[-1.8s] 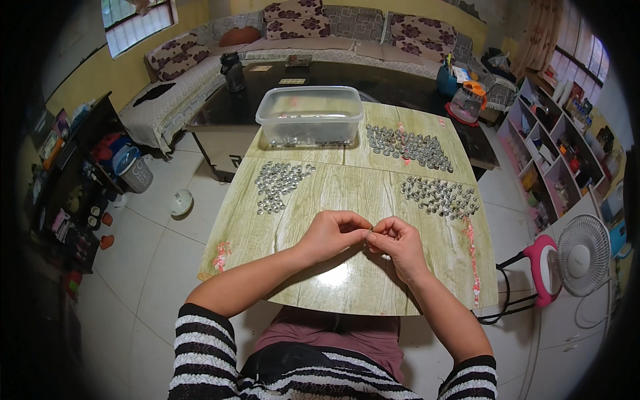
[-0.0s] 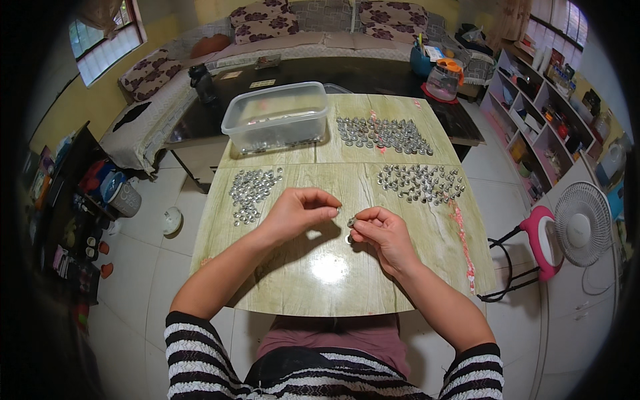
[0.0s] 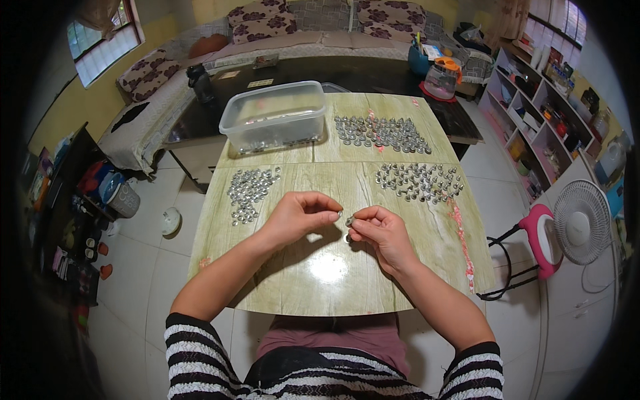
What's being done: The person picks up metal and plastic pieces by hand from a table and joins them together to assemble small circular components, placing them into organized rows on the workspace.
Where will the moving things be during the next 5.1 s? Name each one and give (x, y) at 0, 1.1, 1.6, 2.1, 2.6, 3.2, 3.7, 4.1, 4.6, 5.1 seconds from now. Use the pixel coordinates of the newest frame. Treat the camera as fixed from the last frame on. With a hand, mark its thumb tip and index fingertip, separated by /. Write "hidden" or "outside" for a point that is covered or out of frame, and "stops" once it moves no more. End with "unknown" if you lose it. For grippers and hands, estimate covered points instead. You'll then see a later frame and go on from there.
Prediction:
small shiny round insert: (340, 213) (347, 226) (347, 225) (346, 227) (345, 224) (345, 226) stops
left hand: (336, 216)/(337, 209) (341, 229)/(343, 220) (341, 229)/(343, 215) (341, 230)/(343, 218) (341, 226)/(342, 214) (339, 233)/(340, 218) stops
right hand: (357, 220)/(357, 218) (357, 224)/(355, 223) (357, 224)/(356, 224) (354, 226)/(351, 226) (356, 223)/(352, 224) (354, 225)/(353, 227) (353, 226)/(350, 226) (354, 226)/(351, 226) (355, 225)/(351, 224) (352, 227)/(347, 231)

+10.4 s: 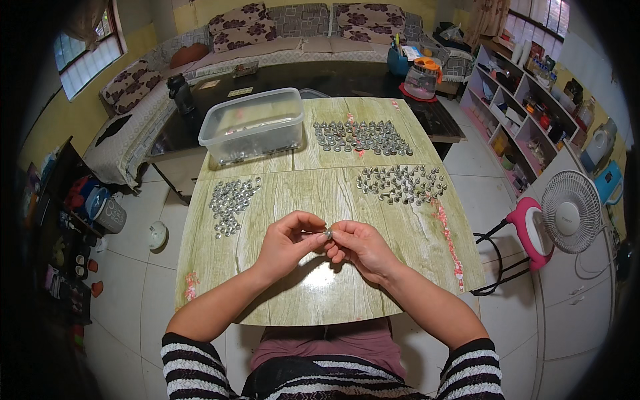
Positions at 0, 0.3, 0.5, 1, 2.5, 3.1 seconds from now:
small round metal base: (329, 234) (328, 233) (328, 234) (325, 236) (372, 150) hidden
small shiny round insert: (328, 234) (327, 233) (327, 234) (324, 236) (372, 150) hidden
left hand: (322, 239)/(320, 225) (322, 241)/(322, 227) (322, 238)/(321, 228) (320, 236)/(318, 226) (367, 151)/(369, 145) (335, 169)/(335, 164)

